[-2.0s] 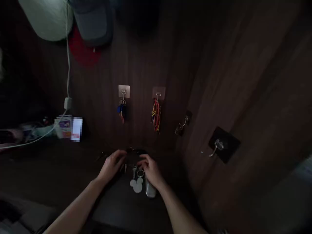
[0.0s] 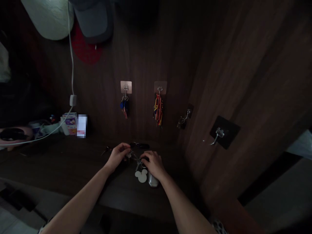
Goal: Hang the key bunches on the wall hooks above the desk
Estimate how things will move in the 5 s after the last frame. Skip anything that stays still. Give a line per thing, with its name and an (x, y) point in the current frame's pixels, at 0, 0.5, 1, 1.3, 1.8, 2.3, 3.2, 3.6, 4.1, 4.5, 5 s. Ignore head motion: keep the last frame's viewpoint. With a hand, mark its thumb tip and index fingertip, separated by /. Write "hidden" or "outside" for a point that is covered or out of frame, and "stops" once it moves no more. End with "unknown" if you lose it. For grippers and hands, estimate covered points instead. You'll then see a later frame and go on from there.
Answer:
small silver key bunch: (139, 162) (146, 155) (147, 153) (151, 150) (148, 145) (153, 147) (176, 130) (181, 121) (182, 120) (182, 122) (180, 123)
small silver key bunch: (129, 157) (131, 163) (137, 165) stops
left hand: (132, 149)/(130, 148) (134, 153)/(133, 153) (140, 148)/(141, 146) (149, 144)/(149, 146) (146, 144)/(146, 147) (138, 140)/(138, 142) (138, 142)/(138, 145) stops
right hand: (142, 160)/(139, 159) (147, 149)/(146, 151) (149, 148)/(148, 148) (153, 146)/(153, 147) (146, 150)/(150, 143) (155, 145)/(155, 144) (176, 128)/(179, 129) (180, 120)/(181, 118) (180, 119)/(181, 118) (179, 123)/(180, 123) (165, 137)/(167, 138)

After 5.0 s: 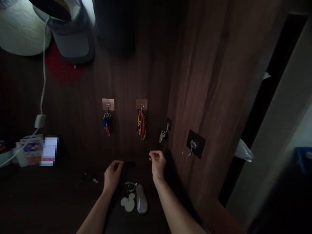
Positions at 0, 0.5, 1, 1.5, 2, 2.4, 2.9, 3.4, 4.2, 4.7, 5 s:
small silver key bunch: (126, 184) (126, 184) (116, 191) (119, 176) (127, 174) (133, 173) (135, 172) (133, 175) (129, 171) (132, 170) (149, 149)
left hand: (123, 161)/(124, 165) (118, 162)/(119, 165) (119, 181)/(120, 183) (120, 168)/(120, 170) (129, 170)/(129, 170) (129, 169)/(131, 166) (134, 171)/(136, 173) (132, 170)/(132, 172) (127, 164)/(127, 167) (127, 165)/(127, 164) (130, 174)/(131, 174)
right hand: (150, 152)/(152, 153) (141, 173)/(136, 175) (137, 178)/(131, 181) (136, 172)/(131, 173) (130, 173)/(129, 170) (136, 167)/(135, 168) (135, 163)/(134, 164) (134, 170)/(134, 172) (131, 169)/(132, 169) (135, 165)/(136, 164) (149, 146)/(152, 145)

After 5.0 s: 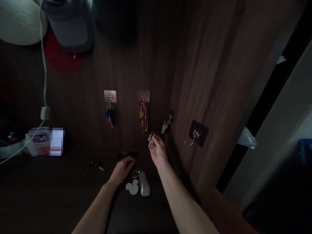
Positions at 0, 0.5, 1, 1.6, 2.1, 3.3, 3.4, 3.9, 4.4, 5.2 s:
small silver key bunch: (152, 140) (161, 128) (165, 129) stops
black-headed key bunch: (93, 166) (93, 166) (93, 166) (93, 166) (93, 166) hidden hidden (124, 168) (126, 166) (127, 162)
left hand: (133, 163)/(135, 163) (133, 163)/(135, 165) (133, 163)/(135, 165) (133, 163)/(135, 165) (124, 157)/(125, 157) (102, 161)/(103, 155) (106, 161)/(108, 154) (126, 164)/(127, 158) (128, 158)/(125, 152) (126, 156)/(123, 153)
right hand: (152, 137)/(155, 136) (162, 124)/(162, 123) (165, 129)/(165, 129) (152, 150)/(156, 149) (143, 156)/(145, 155) (135, 168)/(134, 169) (136, 167)/(135, 168) (137, 167)/(135, 167) (136, 165)/(134, 165) (132, 165)/(131, 159)

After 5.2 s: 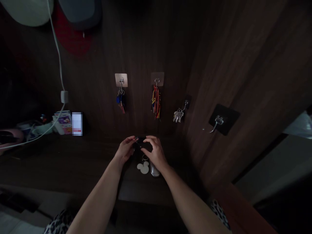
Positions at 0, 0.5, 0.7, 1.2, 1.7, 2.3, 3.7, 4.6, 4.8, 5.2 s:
black-headed key bunch: (138, 145) (145, 144) (146, 144) (144, 146) (145, 145) (145, 146) (193, 139) (202, 147) stops
left hand: (137, 140)/(134, 137) (142, 140)/(142, 138) (144, 140)/(145, 138) (143, 140)/(143, 140) (143, 139)/(143, 141) (144, 141)/(144, 140) (147, 142)/(149, 141) (136, 140)/(137, 139) (132, 142)/(135, 137) (137, 146)/(141, 141)
right hand: (143, 149)/(142, 142) (149, 140)/(149, 141) (148, 140)/(148, 141) (146, 141)/(143, 141) (148, 140)/(146, 143) (145, 145)/(145, 142) (206, 136)/(202, 133) (163, 135)/(161, 136) (154, 141)/(152, 141) (149, 147)/(145, 145)

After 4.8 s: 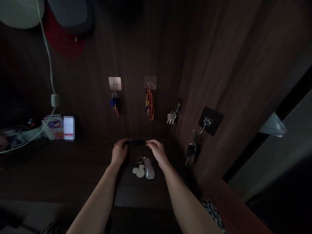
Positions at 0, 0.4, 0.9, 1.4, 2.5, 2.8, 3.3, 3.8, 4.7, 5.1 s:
black and blue key bunch with fob: (136, 142) (137, 143) (138, 145) (144, 143) (140, 144) (139, 144) (140, 146) (141, 148) (140, 149) (136, 151)
left hand: (127, 145)/(130, 140) (132, 149)/(136, 143) (137, 143)/(136, 139) (138, 145)/(140, 137) (135, 141)/(134, 139) (134, 140)/(133, 138) (136, 141)/(135, 138) (140, 144)/(139, 145) (139, 143)/(138, 146) (136, 140)/(136, 142)
right hand: (148, 143)/(146, 143) (144, 150)/(140, 147) (143, 147)/(139, 144) (142, 143)/(142, 136) (147, 140)/(147, 142) (143, 142)/(143, 141) (144, 143)/(143, 145) (144, 141)/(143, 143) (143, 141)/(140, 141) (142, 142)/(139, 143)

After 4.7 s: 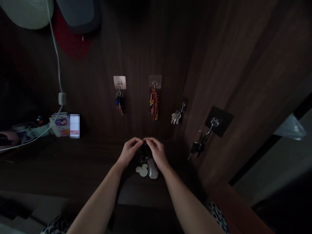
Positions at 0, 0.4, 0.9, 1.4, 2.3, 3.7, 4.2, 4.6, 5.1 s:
black and blue key bunch with fob: (144, 148) (140, 150) (141, 151) (142, 151) (183, 141) (195, 144) stops
left hand: (143, 142)/(142, 145) (140, 139)/(140, 142) (141, 141)/(140, 142) (142, 142)/(142, 143) (144, 142)/(145, 142) (148, 147)/(149, 148) (147, 150)/(148, 152) (144, 157)/(145, 156) (145, 150)/(144, 150)
right hand: (148, 140)/(144, 140) (146, 141)/(143, 143) (144, 143)/(142, 144) (145, 145)/(143, 146) (189, 134)/(188, 132) (174, 139)/(177, 140) (156, 143)/(157, 143) (152, 154)/(149, 155) (149, 152)/(147, 151)

